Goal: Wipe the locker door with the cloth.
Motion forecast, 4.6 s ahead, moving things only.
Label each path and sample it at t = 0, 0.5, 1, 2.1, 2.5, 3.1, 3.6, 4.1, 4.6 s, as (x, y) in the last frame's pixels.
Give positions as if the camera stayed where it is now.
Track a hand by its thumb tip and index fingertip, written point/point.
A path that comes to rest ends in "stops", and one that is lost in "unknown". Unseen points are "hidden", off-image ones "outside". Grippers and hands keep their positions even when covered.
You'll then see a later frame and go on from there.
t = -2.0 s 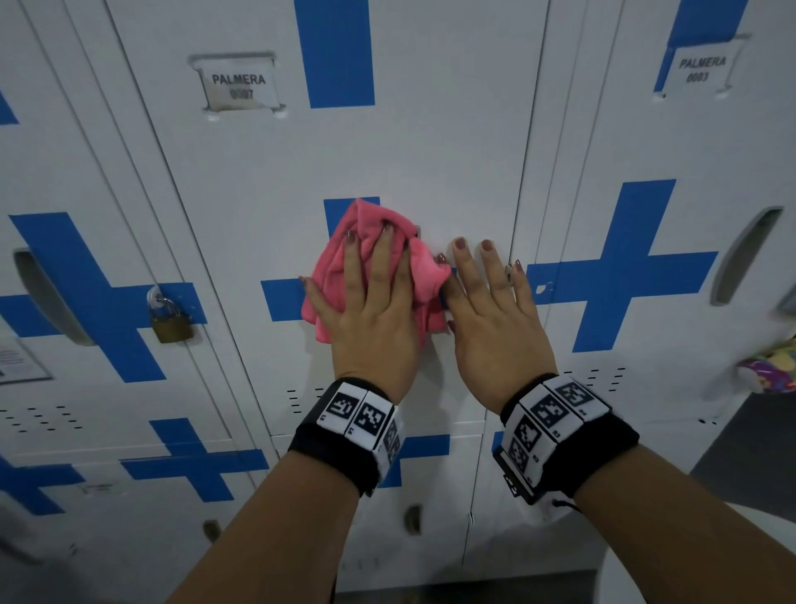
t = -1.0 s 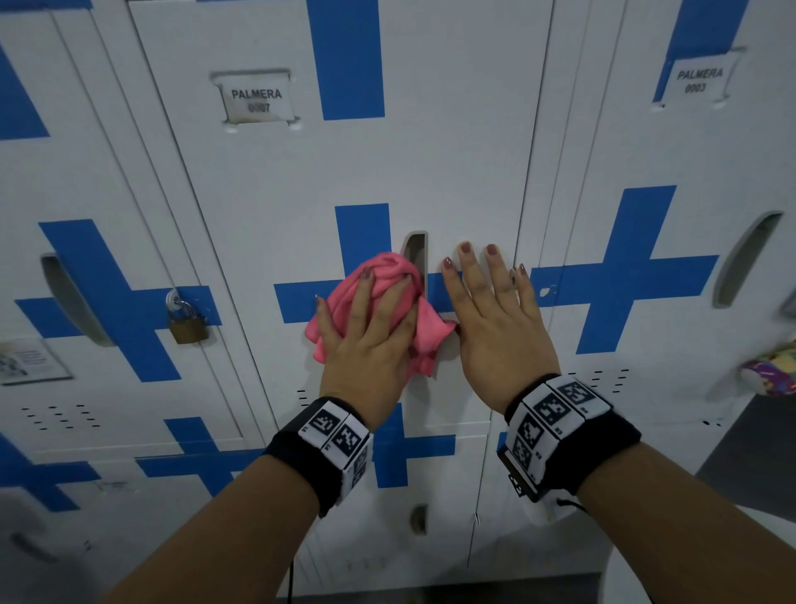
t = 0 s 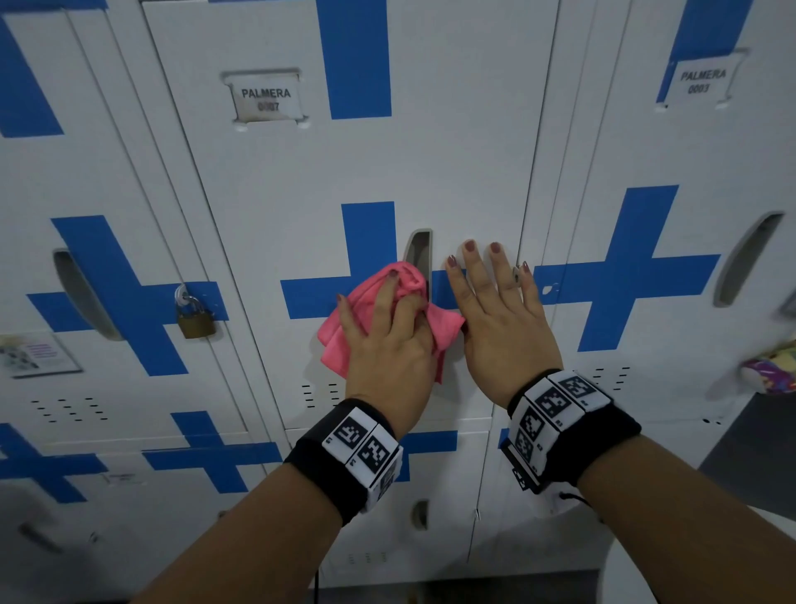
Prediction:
pink cloth: (388, 318) (395, 322) (392, 323) (384, 332) (404, 317) (427, 309) (475, 306) (440, 289) (435, 284)
left hand: (421, 353)/(419, 323) (427, 353)/(420, 303) (422, 356)/(418, 311) (414, 374)/(411, 317) (416, 336)/(407, 283) (420, 316)/(409, 274) (384, 263)/(358, 184) stops
right hand: (474, 321)/(456, 260) (472, 321)/(455, 260) (472, 319)/(456, 260) (470, 321)/(457, 258) (464, 314)/(454, 261) (479, 285)/(462, 282) (489, 287)/(479, 267) (373, 336)/(412, 253) (373, 327)/(401, 246)

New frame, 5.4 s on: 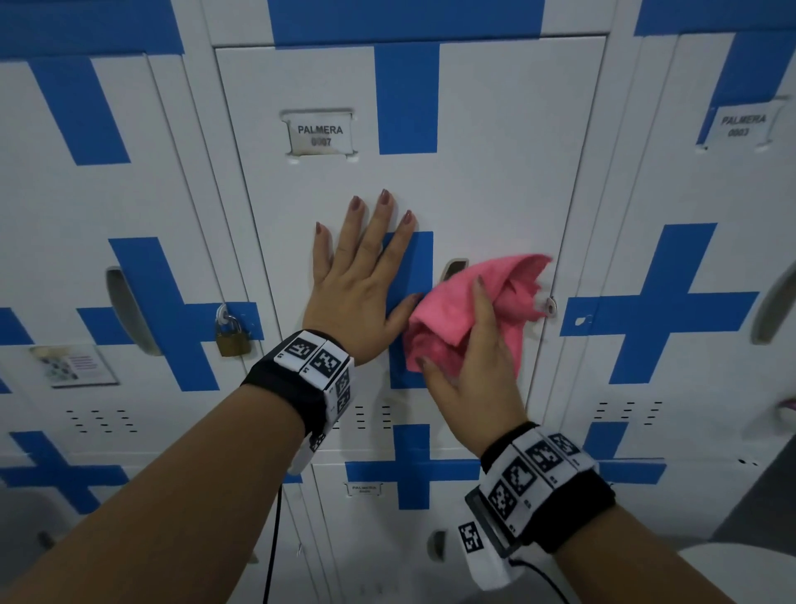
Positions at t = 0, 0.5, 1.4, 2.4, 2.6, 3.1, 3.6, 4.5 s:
pink cloth: (475, 318) (473, 318) (471, 325) (475, 333) (470, 334) (468, 301) (497, 287) (468, 277)
left hand: (420, 290)/(401, 213) (422, 290)/(402, 214) (415, 292)/(402, 216) (419, 290)/(401, 214) (419, 290)/(401, 214) (422, 291)/(402, 214) (412, 285)/(401, 214) (398, 278)/(401, 214)
right hand: (421, 357)/(472, 281) (423, 363)/(447, 284) (459, 367)/(427, 297) (454, 390)/(435, 317) (433, 380)/(454, 299) (407, 343)/(449, 264) (454, 325)/(457, 310) (444, 321)/(446, 318)

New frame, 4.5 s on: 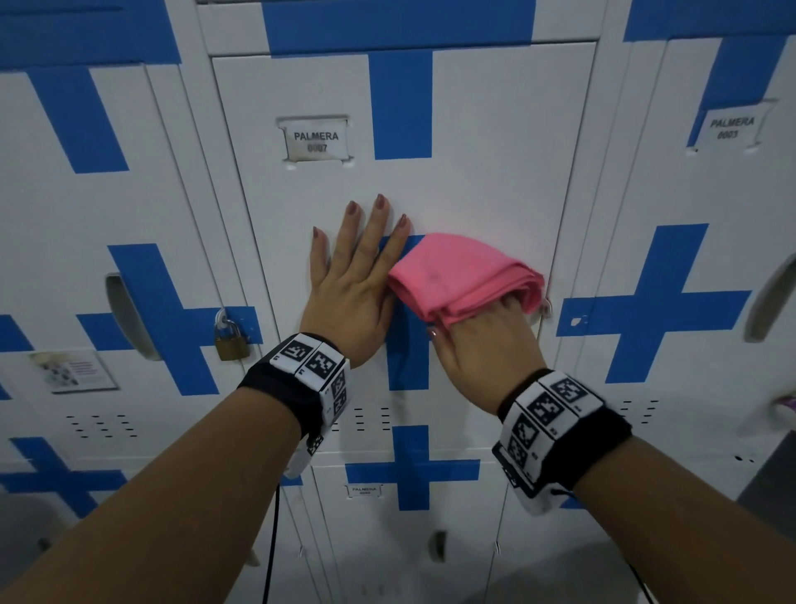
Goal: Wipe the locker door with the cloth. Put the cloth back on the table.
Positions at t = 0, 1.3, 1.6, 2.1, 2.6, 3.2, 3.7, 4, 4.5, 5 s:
pink cloth: (464, 279) (432, 417) (452, 399) (489, 277) (450, 264) (463, 290) (483, 389) (612, 480) outside outside
left hand: (395, 281)/(397, 218) (387, 278)/(397, 219) (388, 277)/(398, 219) (390, 276)/(397, 220) (398, 280)/(400, 219) (450, 355)/(450, 279) (438, 357)/(484, 344) (597, 417)/(612, 405) outside/(788, 555) outside
right hand: (441, 323)/(443, 320) (453, 486)/(458, 485) (456, 445)/(456, 459) (450, 321)/(455, 279) (431, 310)/(418, 278) (451, 304)/(440, 265) (501, 376)/(520, 304) (664, 457)/(681, 424) outside outside

